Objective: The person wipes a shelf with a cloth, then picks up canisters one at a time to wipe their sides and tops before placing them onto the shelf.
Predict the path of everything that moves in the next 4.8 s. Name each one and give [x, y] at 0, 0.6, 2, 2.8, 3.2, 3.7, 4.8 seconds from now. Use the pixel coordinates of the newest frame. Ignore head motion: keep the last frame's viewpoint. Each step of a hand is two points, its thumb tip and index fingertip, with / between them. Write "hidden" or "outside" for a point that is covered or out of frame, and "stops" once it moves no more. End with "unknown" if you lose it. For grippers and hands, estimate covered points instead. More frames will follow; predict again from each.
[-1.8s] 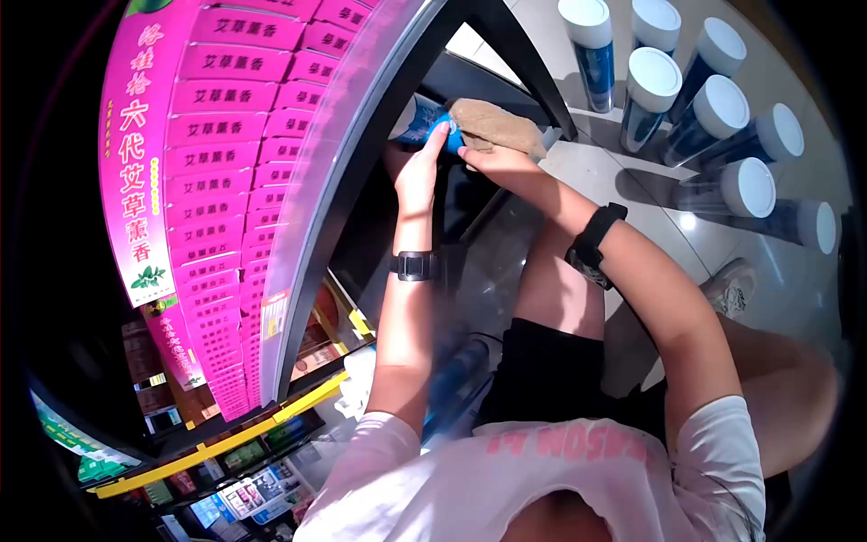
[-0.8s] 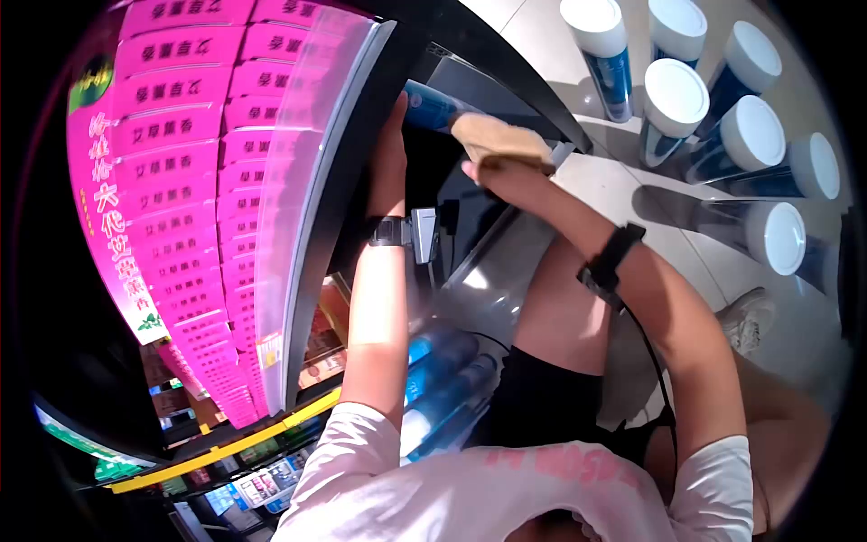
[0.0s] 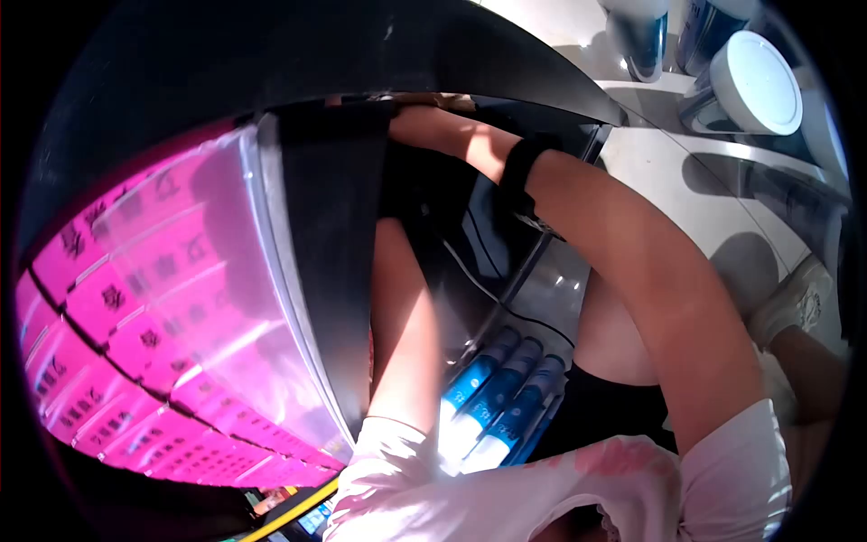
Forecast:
brown cleaning cloth: [436, 102] [461, 118] hidden hidden hidden [714, 466] [630, 237]
blue spray can with white cap: [426, 105] [424, 83] [411, 145] stops
blue spray can with white cap: [729, 95] [729, 95] hidden [737, 128] [714, 158] [614, 238] [588, 259]
right hand: [370, 124]/[366, 121] [426, 153]/[433, 146] unknown

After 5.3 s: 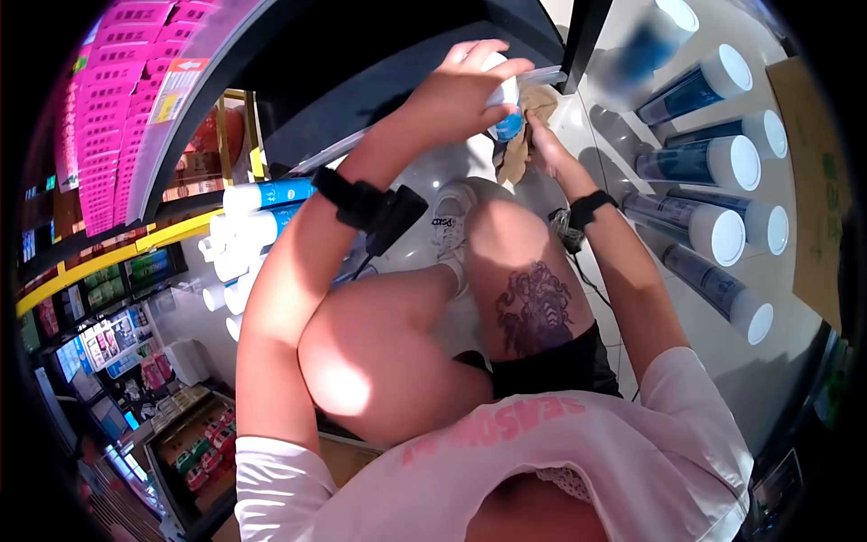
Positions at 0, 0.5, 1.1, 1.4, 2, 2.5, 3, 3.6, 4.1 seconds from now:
brown cleaning cloth: [527, 129] [510, 129] [514, 153] [519, 149] [541, 156] [587, 188] [630, 295] [726, 245] [722, 270]
blue spray can with white cap: [505, 108] [492, 95] [504, 90] [500, 89] [495, 111] [480, 99] stops
left hand: [512, 103]/[527, 51] [482, 111]/[464, 75] [512, 96]/[489, 47] [513, 101]/[490, 54] [496, 100]/[492, 54] [598, 158]/[576, 137] [699, 266]/[745, 225] [692, 258]/[720, 218] [685, 274]/[712, 226]
right hand: [530, 105]/[509, 115] [525, 94]/[505, 98] [519, 102]/[500, 105] [518, 96]/[502, 96] [542, 153]/[540, 153] [598, 213]/[590, 184] [643, 314]/[648, 282] [704, 255]/[708, 246] [720, 268]/[715, 251]

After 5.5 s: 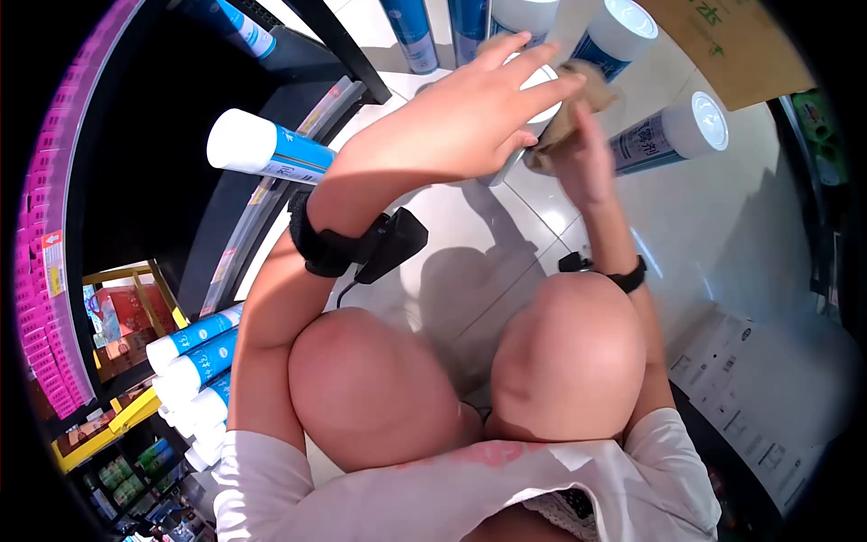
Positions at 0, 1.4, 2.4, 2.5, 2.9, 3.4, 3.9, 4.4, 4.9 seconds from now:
brown cleaning cloth: [572, 106] [539, 107] [499, 165] [499, 164] [508, 155] [526, 178] [591, 141] [526, 98] [517, 144]
blue spray can with white cap: [531, 115] [509, 111] [369, 84] [348, 80] [328, 83] [318, 65] stops
blue spray can with white cap: [520, 22] [520, 22] [520, 22] [520, 22] [520, 22] [523, 36] [491, 86] [476, 107] [471, 126]
left hand: [535, 124]/[588, 77] [518, 120]/[523, 44] [377, 71]/[348, 16] [356, 66]/[326, 15] [325, 54]/[280, 17] [556, 16]/outside [530, 95]/[492, 27] [508, 123]/[478, 43] [467, 134]/[507, 41]
right hand: [577, 99]/[547, 80] [520, 141]/[493, 138] [526, 159]/[508, 151] [520, 174]/[503, 155] [533, 151]/[518, 137] [552, 158]/[522, 149] [592, 151]/[581, 116] [487, 92]/[482, 58] [476, 133]/[471, 115]

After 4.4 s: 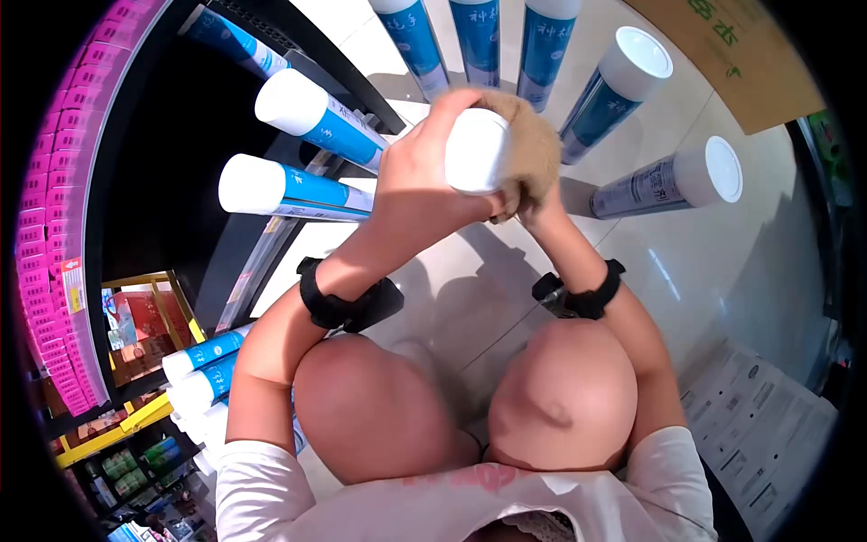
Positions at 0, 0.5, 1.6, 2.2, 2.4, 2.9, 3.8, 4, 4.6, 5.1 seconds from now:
brown cleaning cloth: [528, 152] [523, 190] [495, 189] [489, 181] [493, 215] [531, 223] [725, 168] [730, 177] [565, 237] [616, 243]
blue spray can with white cap: [477, 160] [476, 174] [443, 163] [444, 170] [446, 185] [414, 149] [391, 131] stops
blue spray can with white cap: [665, 182] [665, 182] [665, 182] [665, 182] [665, 182] [665, 182] [650, 203] [653, 197] [585, 197] hidden
left hand: [506, 183]/[475, 97] [463, 196]/[502, 102] [461, 164]/[454, 102] [463, 173]/[402, 103] [437, 194]/[411, 112] [401, 140]/[383, 71] [707, 193]/[707, 134] [703, 198]/[703, 137] [617, 203]/[632, 160] [612, 228]/[634, 179]
right hand: [486, 147]/[484, 107] [481, 179]/[477, 160] [470, 175]/[468, 153] [472, 170]/[471, 153] [475, 198]/[472, 190] [528, 222]/[523, 200] [710, 140]/[713, 116] [721, 150]/[711, 128] [553, 174]/[552, 161] [528, 209]/[532, 194]

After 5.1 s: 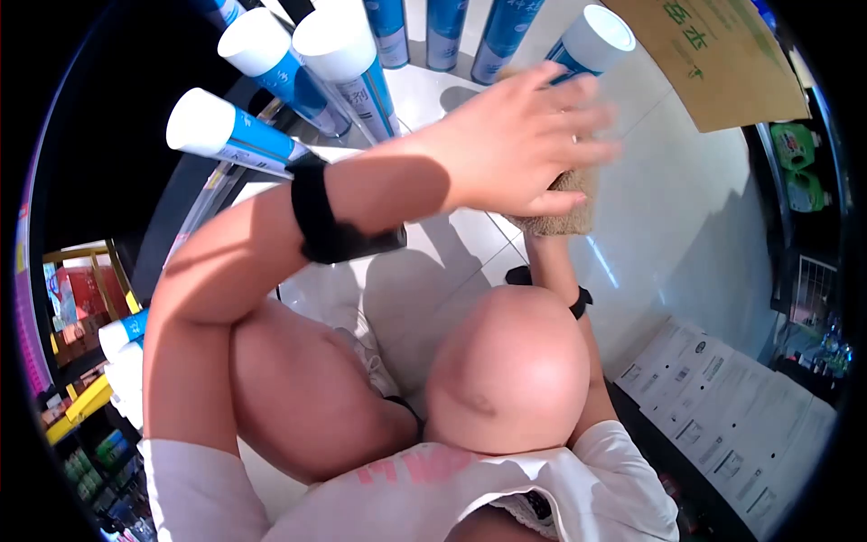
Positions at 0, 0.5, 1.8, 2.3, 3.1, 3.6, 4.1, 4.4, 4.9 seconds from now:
brown cleaning cloth: [564, 207] hidden [523, 202] [486, 204] [374, 178] [620, 158] [610, 48] [607, 96] [500, 191]
blue spray can with white cap: hidden hidden [522, 137] [488, 152] [283, 153] [264, 139] stops
blue spray can with white cap: [583, 51] [583, 51] [583, 51] [583, 51] [583, 51] [583, 51] [535, 94] [538, 109] [536, 123]
left hand: [569, 172]/[593, 125] [561, 155]/[552, 103] [535, 156]/[543, 108] [466, 146]/[547, 127] [248, 163]/[289, 106] [570, 107]/[558, 16] [587, 60]/[584, 12] [557, 108]/[563, 57] [552, 133]/[586, 75]
right hand: [476, 168]/[482, 155] [454, 172]/[459, 152] [455, 146]/[492, 102] [450, 189]/[463, 161] [342, 182]/[345, 153] [578, 154]/[629, 107] [573, 37]/[589, 15] [624, 69]/[595, 55] [513, 157]/[504, 155]

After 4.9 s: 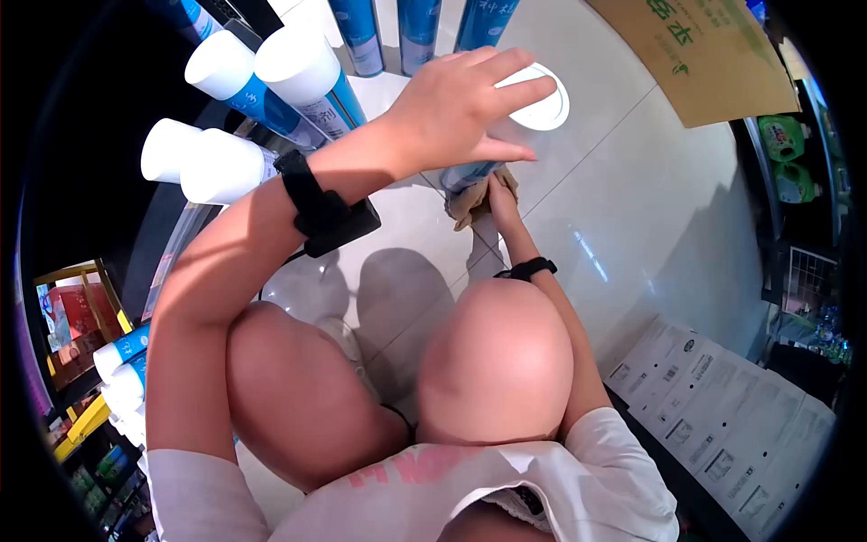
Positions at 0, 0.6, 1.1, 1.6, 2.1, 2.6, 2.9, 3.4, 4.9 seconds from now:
brown cleaning cloth: [478, 198] [543, 210] [508, 193] [473, 202] [520, 199] [469, 191] [461, 204] [480, 180] [386, 71]
blue spray can with white cap: [504, 138] [505, 147] [536, 127] [512, 156] [501, 147] [490, 138] [492, 123] [482, 119] [361, 34]
left hand: [522, 147]/[557, 84] [531, 135]/[541, 83] [558, 138]/[578, 113] [562, 146]/[568, 121] [557, 114]/[529, 81] [536, 137]/[539, 106] [547, 103]/[510, 61] [483, 141]/[539, 116] [458, 99]/[465, 51]
right hand: [490, 163]/[482, 161] [533, 218]/[530, 197] [487, 135]/[533, 96] [440, 180]/[476, 148] [441, 158]/[505, 105] [422, 164]/[466, 129] [419, 184]/[455, 137] [428, 158]/[472, 108] [408, 84]/[425, 8]

